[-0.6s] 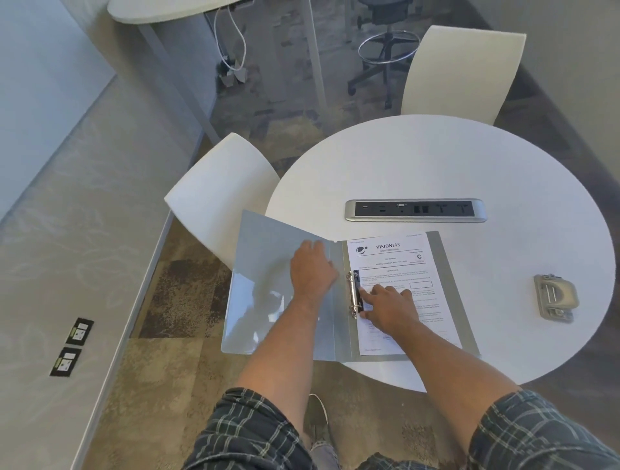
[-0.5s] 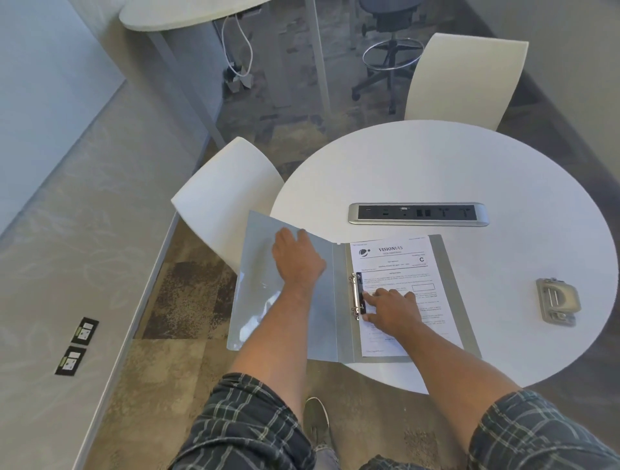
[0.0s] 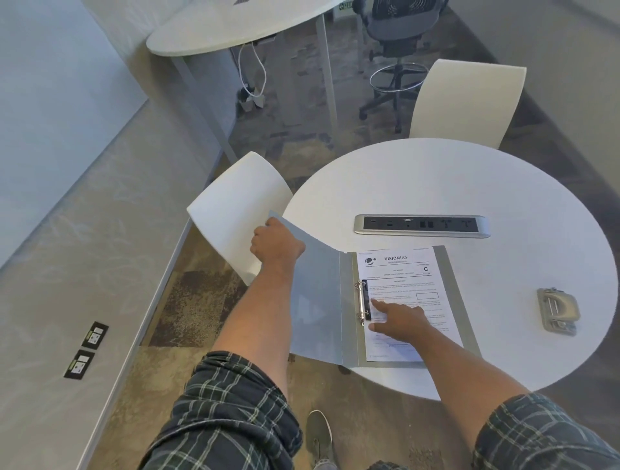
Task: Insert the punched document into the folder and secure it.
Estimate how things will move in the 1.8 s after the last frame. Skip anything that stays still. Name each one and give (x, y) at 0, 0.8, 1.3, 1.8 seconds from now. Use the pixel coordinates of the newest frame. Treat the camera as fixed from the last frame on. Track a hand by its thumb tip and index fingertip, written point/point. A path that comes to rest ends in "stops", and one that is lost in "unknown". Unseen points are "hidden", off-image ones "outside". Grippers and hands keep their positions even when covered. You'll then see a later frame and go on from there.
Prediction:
grey ring binder folder: (356, 302) (425, 296) (427, 309) (423, 309)
left hand: (294, 245)/(268, 226) (380, 309)/(384, 286) (391, 319)/(383, 286) (391, 323)/(383, 287)
right hand: (369, 323)/(372, 297) (475, 264)/(463, 296) (465, 327)/(484, 315) (451, 334)/(450, 306)

